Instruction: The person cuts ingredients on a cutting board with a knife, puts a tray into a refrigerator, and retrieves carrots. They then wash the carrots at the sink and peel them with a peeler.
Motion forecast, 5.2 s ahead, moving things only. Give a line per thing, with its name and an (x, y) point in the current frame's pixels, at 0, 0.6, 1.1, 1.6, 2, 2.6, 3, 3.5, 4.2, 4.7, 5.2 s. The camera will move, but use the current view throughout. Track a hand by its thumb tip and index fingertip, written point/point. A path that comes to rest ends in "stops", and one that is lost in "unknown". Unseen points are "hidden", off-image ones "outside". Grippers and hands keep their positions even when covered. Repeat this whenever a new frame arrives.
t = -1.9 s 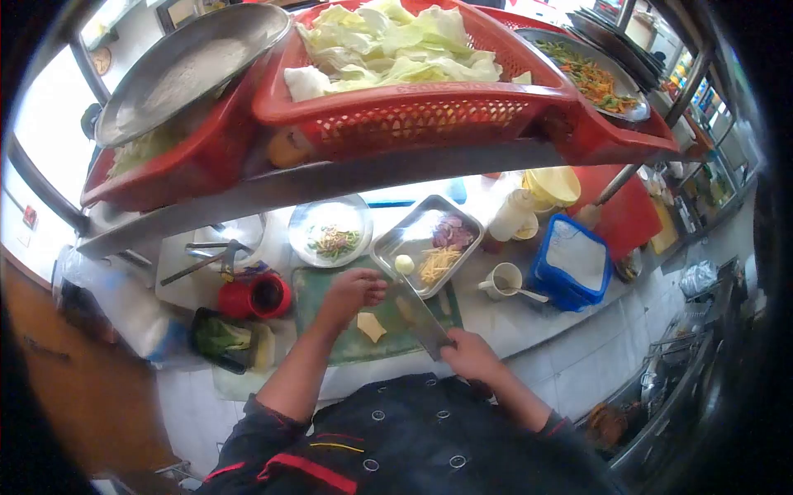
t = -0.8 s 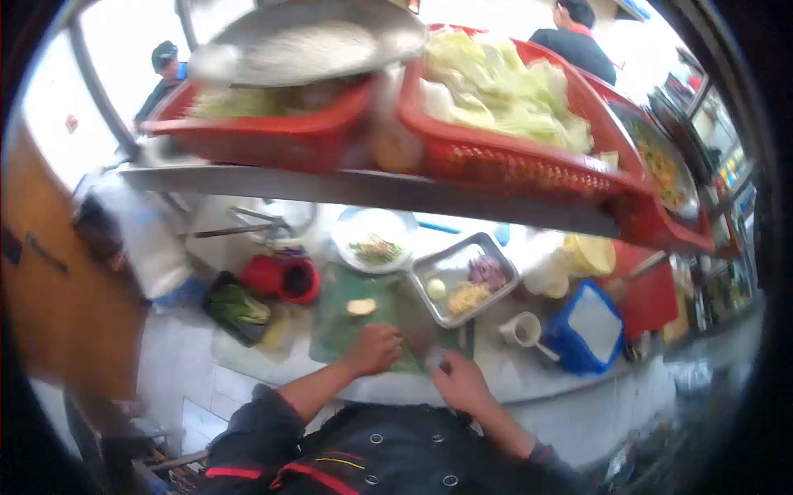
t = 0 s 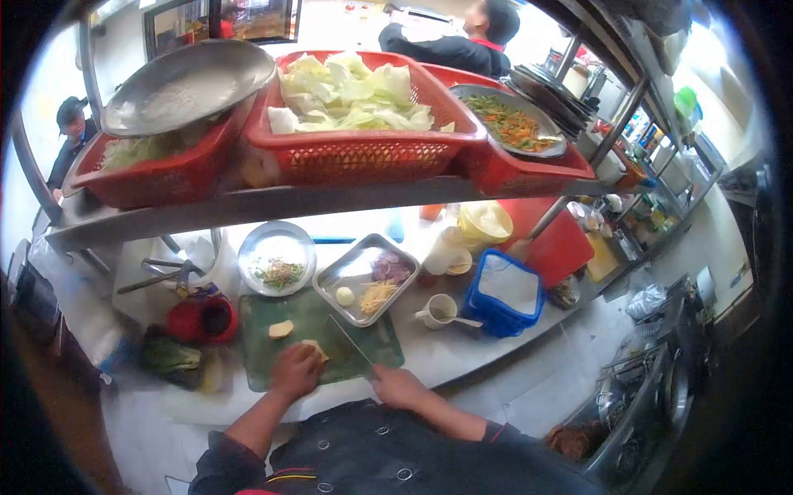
steel cleaver: (354, 344) (349, 337) (340, 336) (340, 340) (340, 343) (331, 354) (314, 337) (324, 349) (315, 347) (308, 336) (315, 345)
right hand: (376, 379)/(378, 370) (371, 373)/(374, 366) (357, 362)/(364, 356) (361, 362)/(365, 355) (364, 370)/(366, 361) (359, 387)/(361, 378) (341, 370)/(343, 364) (352, 379)/(351, 373) (346, 379)/(346, 374) (336, 359)/(338, 354) (341, 374)/(343, 370)

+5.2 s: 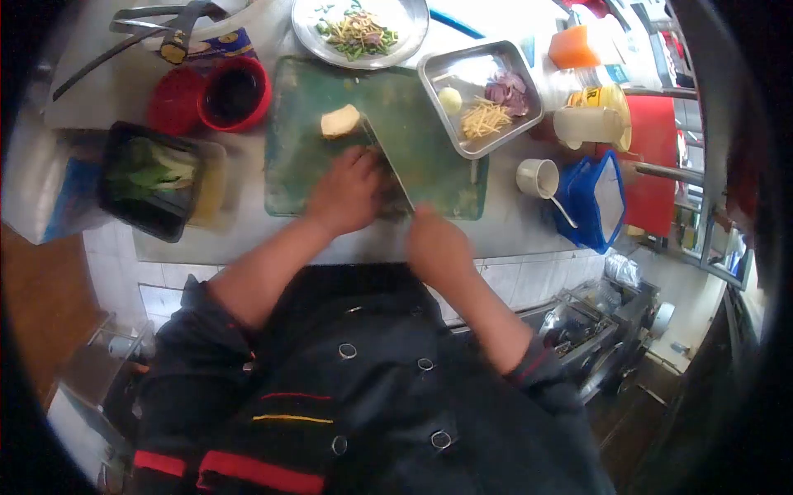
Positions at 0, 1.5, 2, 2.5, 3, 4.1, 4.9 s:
steel cleaver: (392, 170) (383, 145) (384, 162) (390, 176) (386, 166) (385, 143) (388, 172)
right hand: (421, 229)/(423, 221) (414, 203)/(416, 192) (406, 226)/(413, 215) (414, 235)/(425, 224) (420, 224)/(424, 215) (414, 196)/(417, 192) (418, 226)/(423, 222)

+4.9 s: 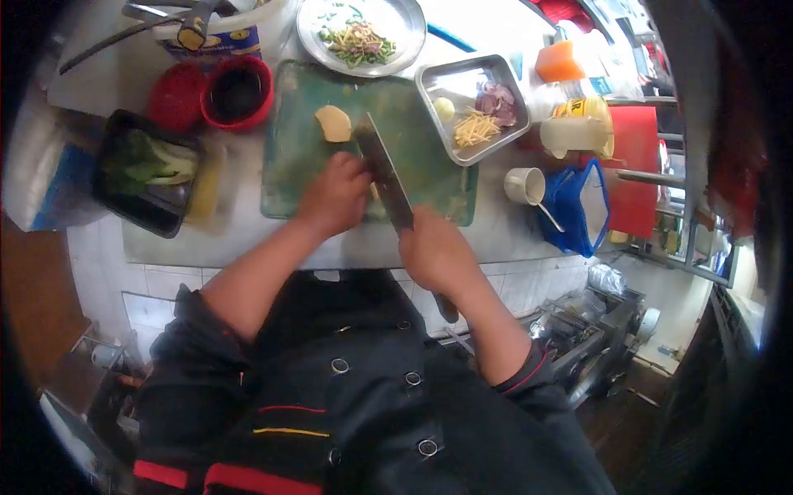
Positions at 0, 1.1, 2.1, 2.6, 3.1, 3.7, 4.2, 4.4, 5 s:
steel cleaver: (385, 174) (373, 143) (392, 158) (386, 172) (375, 147) (450, 199) (462, 204) (467, 214) hidden
ginger slices cut into strips: (373, 189) (392, 172) (377, 183) (390, 171) (394, 177) (397, 196) (400, 184) hidden hidden
left hand: (363, 187)/(369, 176) (363, 182)/(369, 175) (354, 177)/(359, 169) (357, 175)/(364, 165) (359, 174)/(365, 165) (396, 217)/(400, 189) (391, 198)/(396, 178) (426, 242)/(447, 201) (405, 230)/(430, 176)
right hand: (415, 228)/(418, 224) (401, 201)/(402, 195) (421, 213)/(424, 209) (424, 229)/(425, 222) (399, 206)/(401, 202) (463, 258)/(462, 235) (472, 259)/(464, 232) (487, 251)/(477, 221) (524, 254)/(517, 245)

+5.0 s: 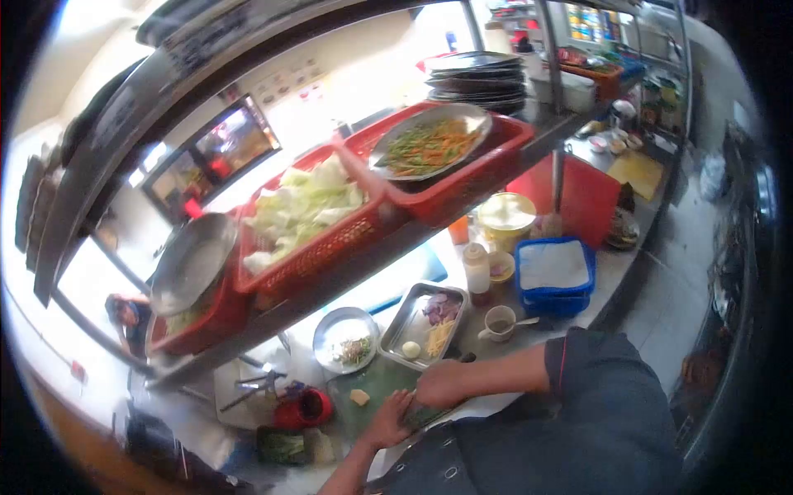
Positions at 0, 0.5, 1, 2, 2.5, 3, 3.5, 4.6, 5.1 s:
steel cleaver: hidden hidden (400, 402) (457, 397) (466, 399) (433, 410) (470, 319) (442, 393) (448, 396)
ginger slices cut into strips: hidden hidden (415, 417) (392, 396) (393, 395) (393, 378) (432, 331) (432, 338) (432, 338)
left hand: (416, 425)/(408, 391) (406, 404)/(414, 391) (387, 398)/(390, 392) (399, 401)/(382, 387) (403, 399)/(393, 386) (395, 379)/(390, 371) (423, 322)/(423, 322) (390, 386)/(387, 388) (384, 361)/(374, 356)
right hand: (434, 397)/(434, 394) (413, 401)/(414, 398) (441, 397)/(441, 394) (467, 423)/(468, 401) (469, 428)/(470, 409) (431, 435)/(434, 412) (482, 351)/(480, 327) (481, 394)/(468, 386) (451, 350)/(450, 357)

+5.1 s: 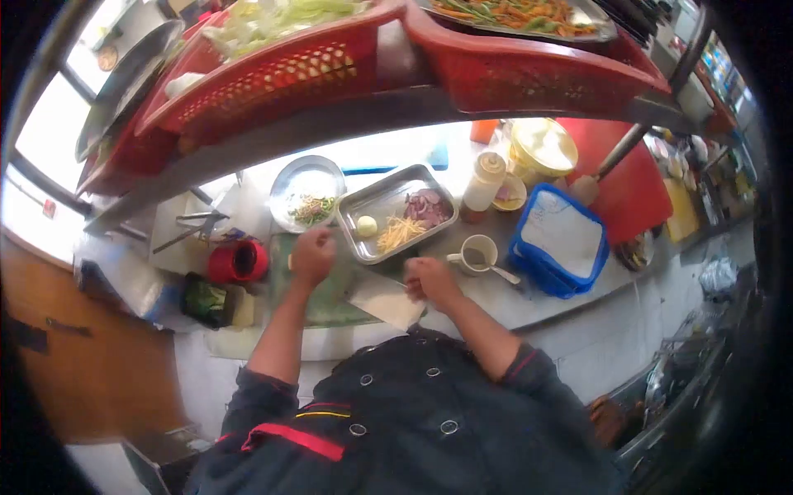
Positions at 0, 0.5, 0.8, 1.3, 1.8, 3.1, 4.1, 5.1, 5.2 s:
ginger slices cut into strips: (399, 234) (399, 234) (398, 279) (496, 380) (591, 421) (719, 338) (736, 298) (733, 212) (730, 206)
peeled ginger chunk: (291, 261) (303, 255) (294, 245) (464, 342) (604, 400) (723, 326) (736, 288) (731, 201) (728, 194)
rectangular steel tray with onion and ginger: (395, 213) (392, 217) (390, 258) (488, 350) (595, 401) (719, 331) (736, 294) (731, 207) (728, 200)
left hand: (334, 240)/(326, 230) (306, 264)/(299, 242) (303, 255)/(299, 236) (460, 354)/(467, 323) (587, 394)/(610, 371) (703, 322)/(698, 321) (735, 286)/(731, 289) (729, 205)/(727, 205) (726, 199)/(724, 199)
right hand: (410, 261)/(406, 267) (403, 241)/(402, 242) (406, 297)/(403, 299) (493, 394)/(491, 386) (586, 431)/(580, 425) (715, 345)/(715, 341) (734, 300)/(733, 300) (742, 226)/(740, 228) (740, 215)/(738, 217)

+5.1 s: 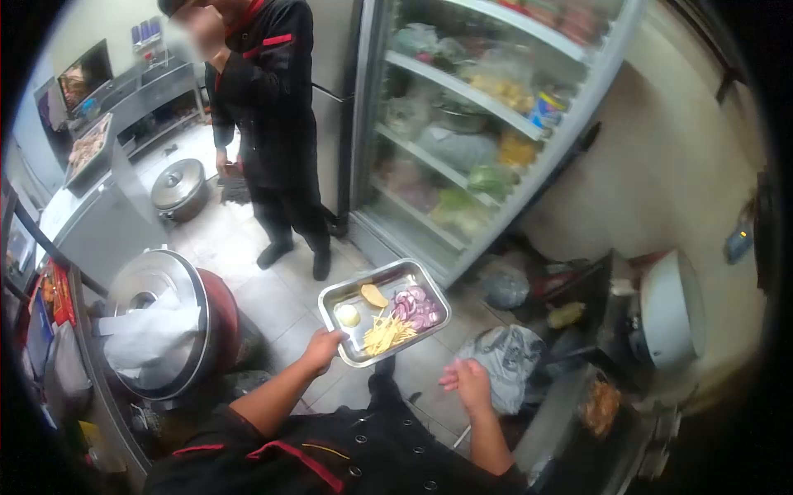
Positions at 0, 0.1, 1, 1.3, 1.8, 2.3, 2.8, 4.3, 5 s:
ginger slices cut into strips: (388, 334) (374, 313) (311, 236) (303, 226) (269, 216) (256, 225) (247, 193) hidden hidden
peeled ginger chunk: (373, 296) (355, 277) (302, 211) (285, 207) (249, 205) (254, 205) (256, 169) hidden hidden
rectangular steel tray with onion and ginger: (384, 311) (368, 291) (310, 224) (296, 216) (259, 210) (256, 215) (250, 181) (506, 90) (519, 102)
glass refrigerator door: (477, 130) (477, 130) (477, 130) (477, 130) (490, 193) (434, 267) hidden (533, 440) (511, 451)
left hand: (344, 332)/(349, 328) (331, 314)/(335, 312) (284, 238)/(285, 240) (276, 236)/(278, 235) (254, 230)/(253, 231) (241, 226)/(241, 225) (227, 188)/(229, 191) (481, 72)/(488, 84) (515, 97)/(516, 116)
right hand: (457, 357)/(450, 364) (439, 316)/(433, 324) (299, 190)/(304, 194) (311, 156)/(316, 151) (336, 202)/(340, 198) (344, 251)/(350, 248) (341, 226)/(348, 222) (322, 373)/(331, 386) (316, 354)/(326, 370)

